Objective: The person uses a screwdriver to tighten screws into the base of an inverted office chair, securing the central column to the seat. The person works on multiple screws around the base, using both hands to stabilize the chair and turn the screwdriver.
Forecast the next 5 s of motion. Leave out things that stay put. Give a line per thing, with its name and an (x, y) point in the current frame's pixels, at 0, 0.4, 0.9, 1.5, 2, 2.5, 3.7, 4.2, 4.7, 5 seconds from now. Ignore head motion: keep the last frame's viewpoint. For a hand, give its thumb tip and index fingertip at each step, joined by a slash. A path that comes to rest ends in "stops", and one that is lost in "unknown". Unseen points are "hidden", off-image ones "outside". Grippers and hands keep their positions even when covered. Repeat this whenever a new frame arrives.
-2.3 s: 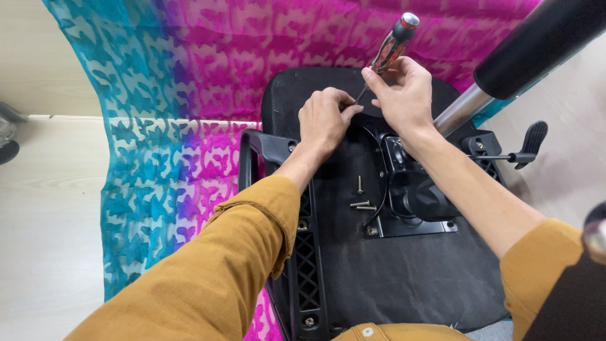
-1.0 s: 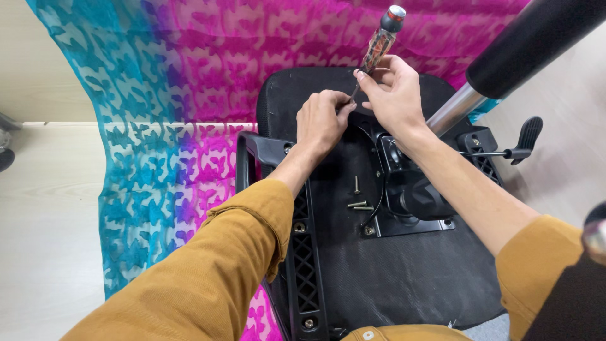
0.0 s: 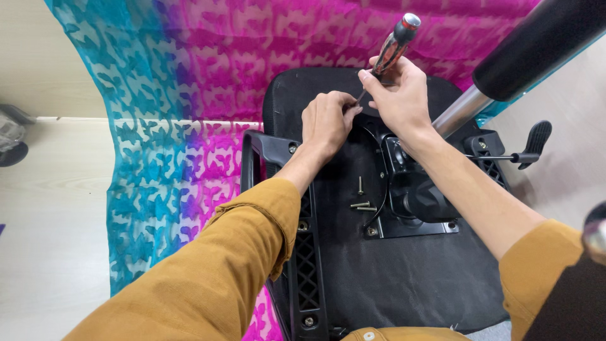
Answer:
screwdriver with black and orange handle: (386, 59) (381, 61) (391, 57) (383, 52) (378, 55) (384, 59) (389, 61) (398, 66) (393, 62) (388, 52)
right hand: (362, 75)/(371, 64) (363, 75)/(367, 63) (372, 74)/(381, 52) (369, 73)/(371, 64) (361, 77)/(366, 68) (367, 80)/(368, 67) (373, 78)/(375, 61) (377, 70)/(383, 57) (372, 75)/(379, 56) (372, 74)/(374, 60)

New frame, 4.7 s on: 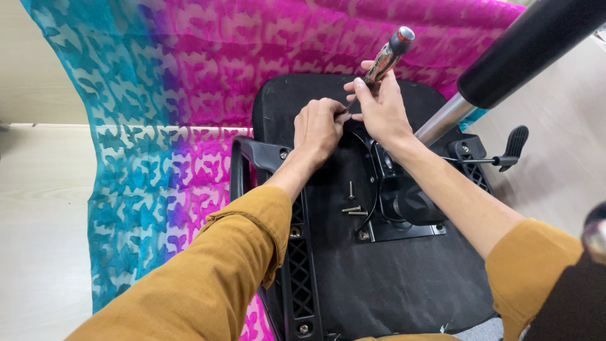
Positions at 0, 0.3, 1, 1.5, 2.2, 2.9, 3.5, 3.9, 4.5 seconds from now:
screwdriver with black and orange handle: (378, 70) (372, 60) (374, 59) (372, 56) (376, 59) (384, 66) (385, 65) (381, 60) (369, 53)

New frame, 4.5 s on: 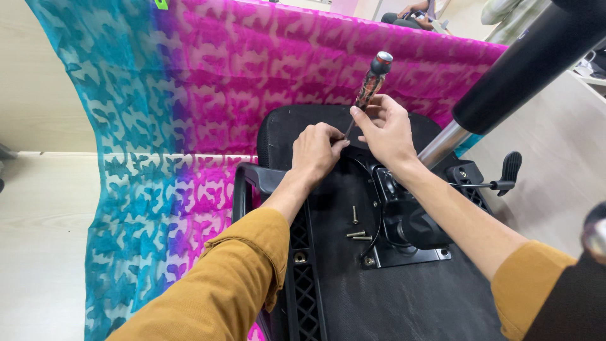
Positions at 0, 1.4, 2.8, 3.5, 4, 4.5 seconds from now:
screwdriver with black and orange handle: (366, 93) (370, 99) (379, 101) (378, 101) stops

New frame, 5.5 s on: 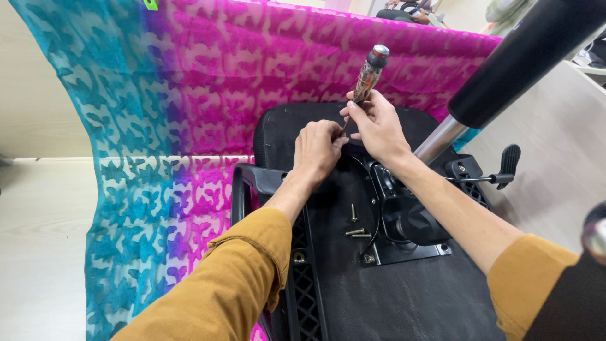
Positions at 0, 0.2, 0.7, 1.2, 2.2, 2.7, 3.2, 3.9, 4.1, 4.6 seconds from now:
screwdriver with black and orange handle: (364, 87) (362, 88) (376, 98) (379, 94) (373, 97) (367, 84) (365, 81) (375, 89) (375, 100) (380, 91)
right hand: (351, 105)/(349, 95) (347, 107)/(347, 97) (355, 107)/(362, 87) (357, 103)/(367, 87) (353, 104)/(360, 88) (352, 104)/(351, 96) (353, 102)/(351, 92) (357, 99)/(358, 88) (352, 103)/(360, 86) (359, 96)/(368, 94)

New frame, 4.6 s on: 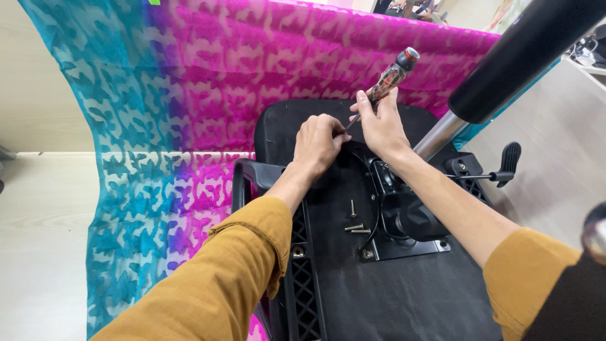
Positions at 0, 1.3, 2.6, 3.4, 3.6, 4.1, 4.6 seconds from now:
right hand: (361, 93)/(369, 91) (364, 87)/(364, 78) (368, 101)/(364, 97) stops

